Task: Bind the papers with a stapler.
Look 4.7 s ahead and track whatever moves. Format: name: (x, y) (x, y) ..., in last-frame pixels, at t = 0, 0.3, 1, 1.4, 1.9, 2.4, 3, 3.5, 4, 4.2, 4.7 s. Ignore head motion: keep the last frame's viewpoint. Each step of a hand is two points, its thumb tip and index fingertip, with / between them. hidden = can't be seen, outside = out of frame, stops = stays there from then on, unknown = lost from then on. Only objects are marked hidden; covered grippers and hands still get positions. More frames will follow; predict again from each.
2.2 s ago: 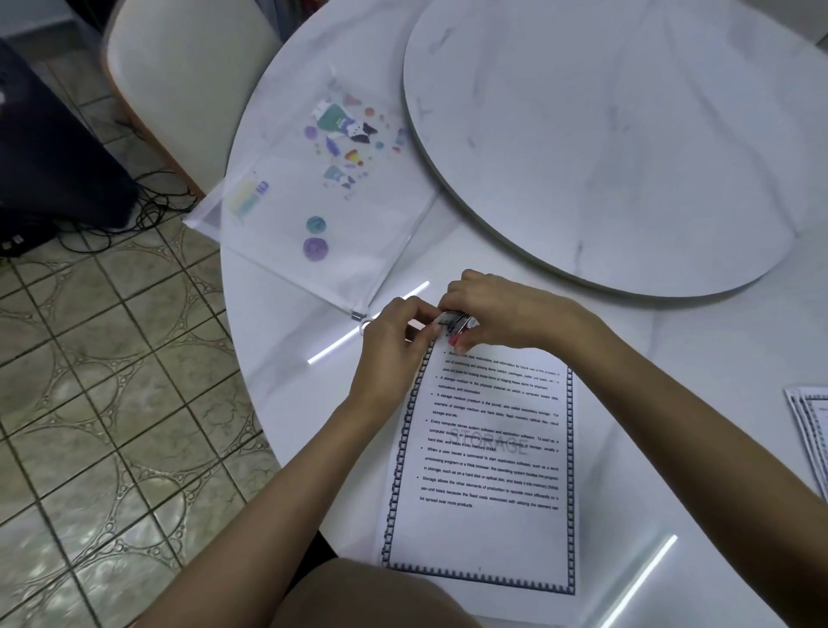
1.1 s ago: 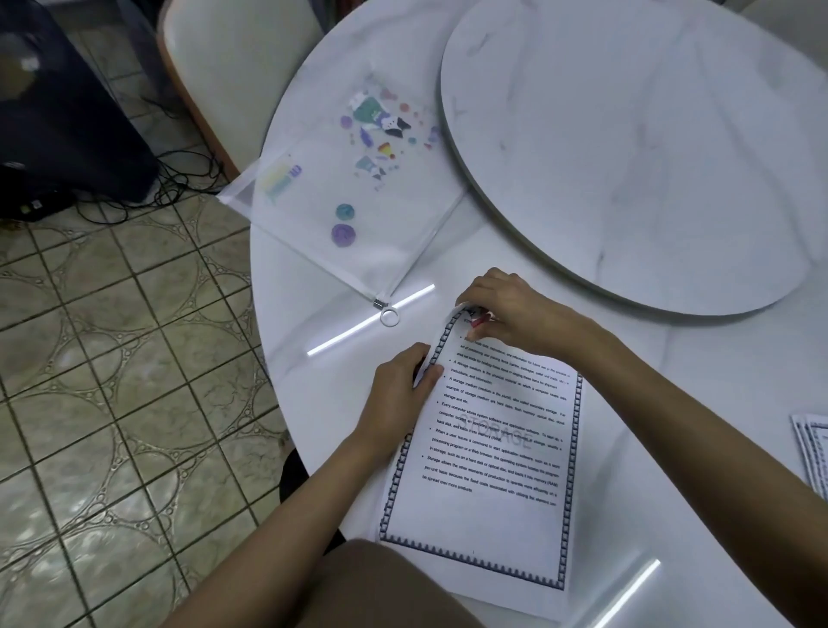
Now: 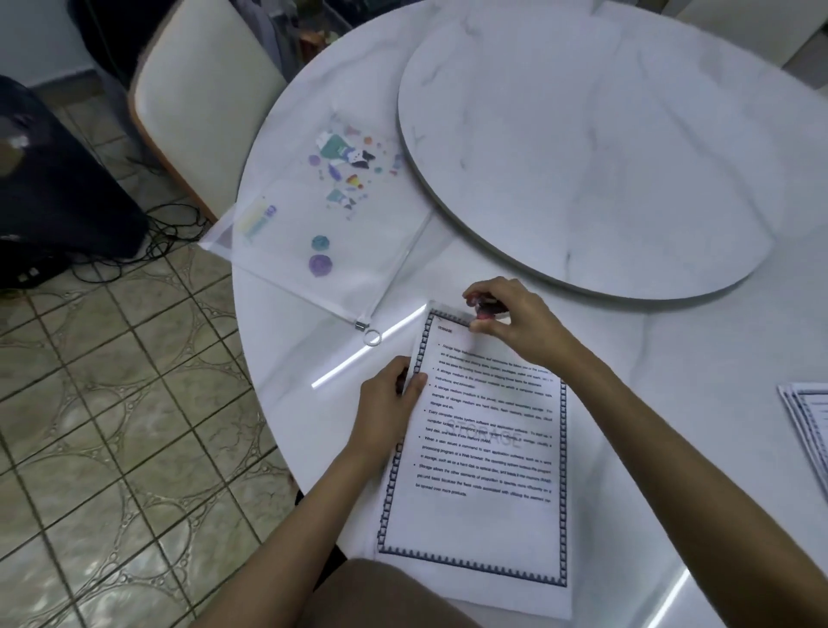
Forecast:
small red stapler: (489, 309) (557, 374) (602, 456) (607, 451) (593, 454) stops
paper stack with long paragraphs: (481, 456) (479, 452) (514, 459) (508, 455) stops
paper stack with short bullet list: (810, 427) (810, 427) (810, 427) (810, 427) (810, 427) outside outside outside (821, 527) outside outside
left hand: (424, 368)/(426, 374) (425, 400)/(406, 349) (453, 425)/(456, 374) (482, 429)/(489, 389) (695, 495)/(699, 457) outside outside outside/(809, 490) (785, 530)/(786, 499) (783, 517)/(798, 491) (825, 553)/(783, 492)
right hand: (467, 325)/(463, 296) (528, 382)/(537, 353) (576, 457)/(594, 434) (596, 450)/(612, 421) (806, 495)/(810, 464) outside outside outside outside outside outside

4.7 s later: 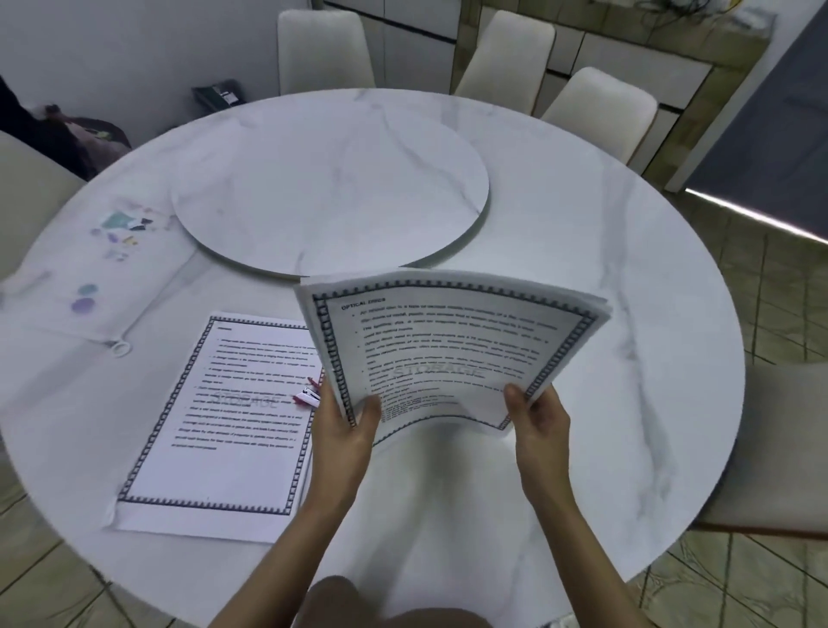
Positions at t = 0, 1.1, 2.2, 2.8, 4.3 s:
small red stapler: (309, 395) (309, 395) (309, 395) (309, 395) (530, 399)
paper stack with short bullet list: (446, 363) (448, 366) (453, 475) (445, 477) (445, 477)
left hand: (381, 391)/(360, 360) (372, 384)/(373, 369) (375, 455)/(371, 439) (347, 455)/(347, 443) (356, 412)/(349, 394)
right hand: (506, 383)/(506, 367) (516, 382)/(514, 371) (510, 452)/(505, 448) (472, 420)/(471, 404) (518, 396)/(525, 397)

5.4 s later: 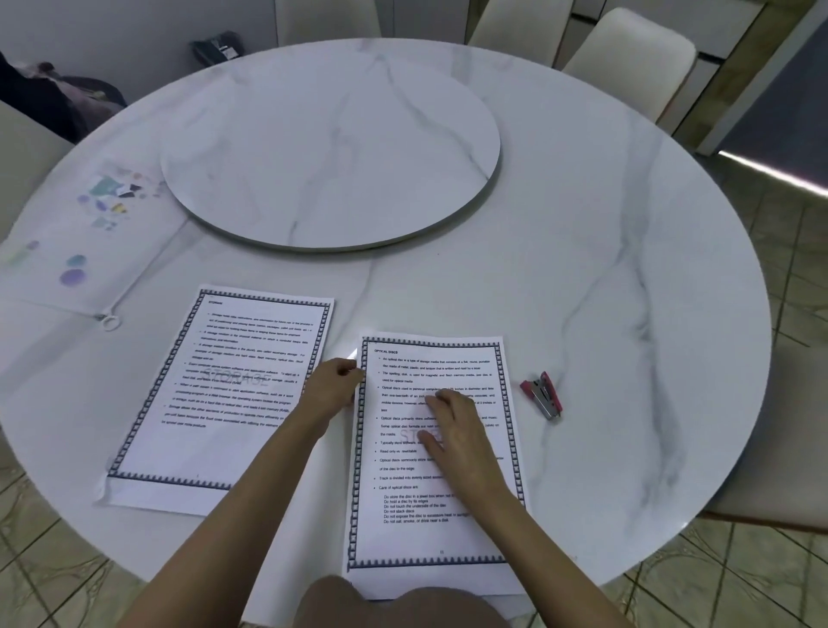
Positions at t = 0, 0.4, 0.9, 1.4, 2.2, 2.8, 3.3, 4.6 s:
small red stapler: (542, 396) (542, 396) (538, 391) (485, 331) (393, 336) (385, 344) (390, 346) (395, 345)
left hand: (359, 370)/(362, 366) (363, 346)/(362, 341) (364, 346)/(365, 343) (366, 348)/(370, 346) (373, 353)/(377, 357) stops
right hand: (421, 431)/(429, 395) (423, 432)/(429, 393) (522, 398)/(554, 378) (469, 341)/(470, 314) (390, 344)/(377, 316) (378, 352)/(365, 328) (385, 361)/(372, 337) (384, 359)/(373, 340)

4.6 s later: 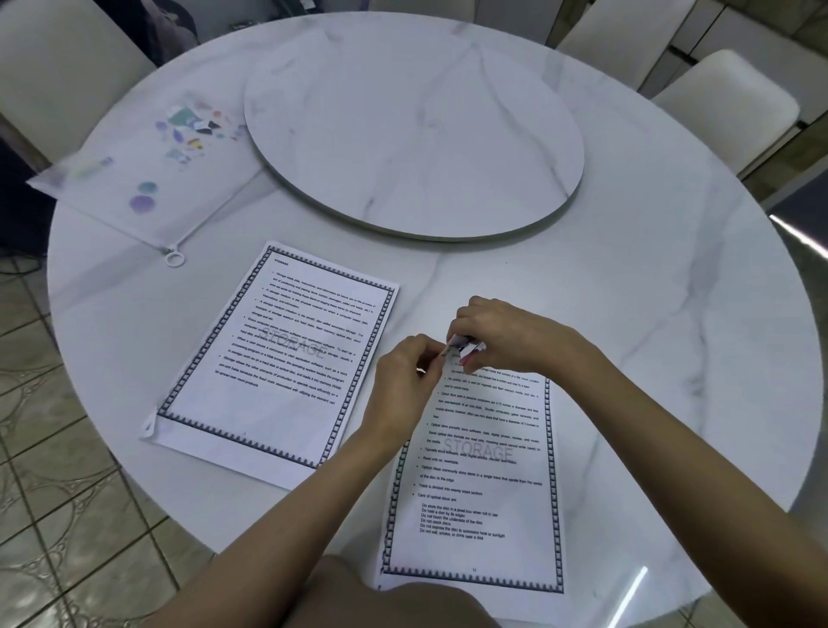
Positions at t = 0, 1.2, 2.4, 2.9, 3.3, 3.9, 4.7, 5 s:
small red stapler: (466, 348) (470, 347) (508, 338) (569, 427) (584, 439) stops
paper stack with short bullet list: (479, 473) (475, 473) (472, 481) (453, 465) (444, 435) (364, 388) (291, 350) (291, 356)
left hand: (447, 350)/(447, 354) (432, 388)/(421, 408) (422, 417)/(412, 434) (400, 412)/(406, 399) (379, 399)/(387, 380) (295, 358)/(297, 340) (214, 320)/(211, 317) (221, 307)/(200, 309)
right hand: (455, 361)/(445, 338) (458, 363)/(444, 343) (489, 351)/(486, 324) (556, 430)/(568, 411) (530, 413)/(538, 382) (443, 380)/(434, 375) (354, 365)/(372, 353) (350, 356)/(377, 353)

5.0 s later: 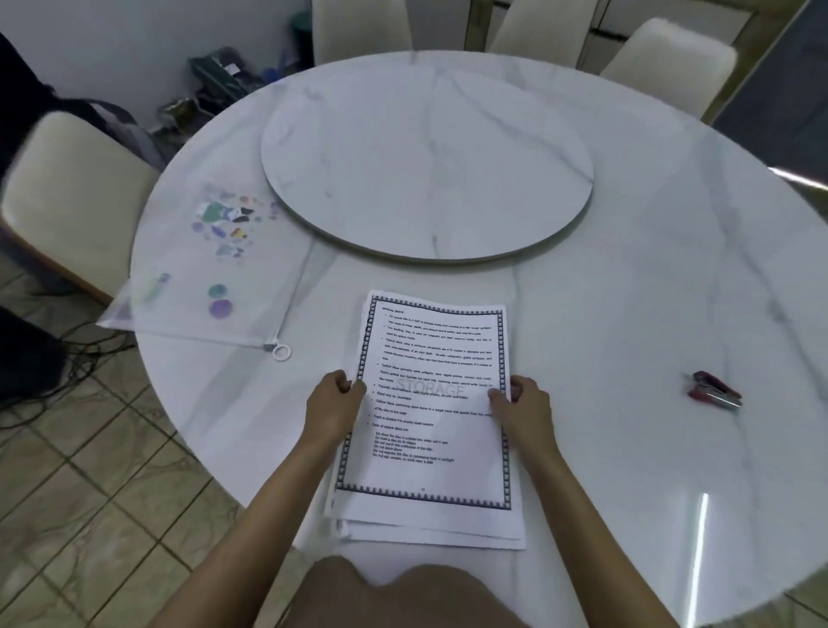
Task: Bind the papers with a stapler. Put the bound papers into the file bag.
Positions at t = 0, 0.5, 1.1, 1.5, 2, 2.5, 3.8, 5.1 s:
paper stack with short bullet list: (431, 408) (448, 373) (462, 321) (454, 330) (439, 404) stops
translucent zip file bag with cartoon print: (215, 265) (215, 265) (215, 265) (215, 265) (215, 265) (215, 265) (218, 271) (201, 334)
left hand: (358, 384)/(348, 392) (383, 343)/(386, 339) (382, 345)/(380, 332) (373, 336)/(373, 329) (359, 391)/(360, 372) (332, 400)/(335, 376) (117, 304)/(118, 289) (80, 361)/(81, 359)
right hand: (489, 388)/(504, 378) (518, 346)/(511, 343) (525, 344)/(528, 326) (521, 338)/(515, 332) (496, 384)/(492, 382) (497, 364)/(497, 349) (275, 308)/(290, 314) (302, 359)/(295, 355)

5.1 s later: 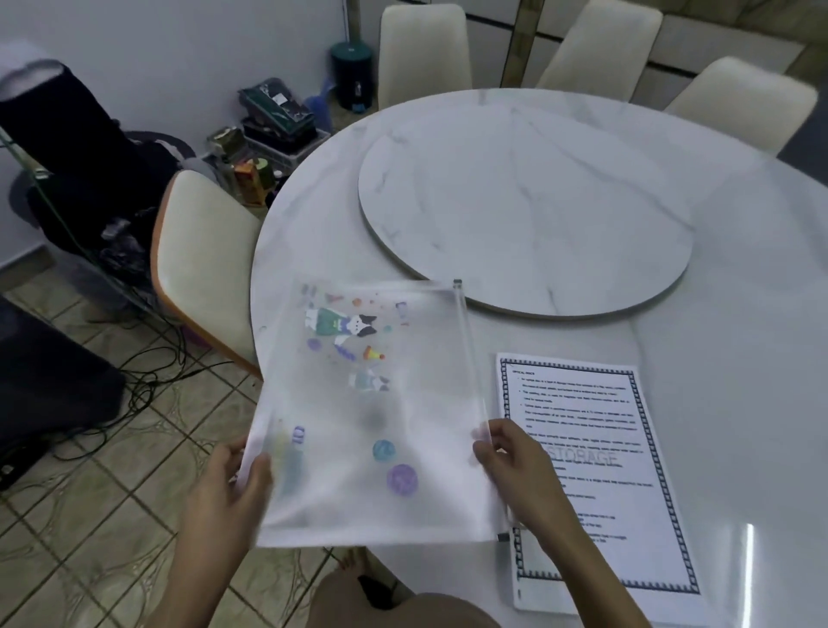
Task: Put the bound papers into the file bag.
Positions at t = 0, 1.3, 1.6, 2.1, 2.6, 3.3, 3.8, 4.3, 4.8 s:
paper stack with short bullet list: (589, 473) (572, 479) (574, 478) (580, 477) (582, 479) (610, 476) (627, 443) (640, 440) (616, 402)
translucent zip file bag with cartoon print: (375, 414) (402, 348) (402, 348) (402, 348) (402, 348) (388, 380) (385, 382) (387, 385) (395, 389)
left hand: (275, 450)/(265, 443) (509, 470)/(496, 411) (511, 469)/(501, 413) (506, 469)/(500, 417) (502, 465)/(500, 419) (475, 430)/(463, 397) (466, 420)/(450, 402) (466, 427)/(461, 427) (472, 419)/(467, 388)
right hand: (478, 441)/(472, 436) (623, 477)/(683, 480) (632, 480)/(677, 481) (646, 470)/(660, 472) (648, 473)/(641, 468) (677, 464)/(661, 444) (706, 456)/(696, 437) (720, 453)/(710, 432) (683, 433)/(689, 415)

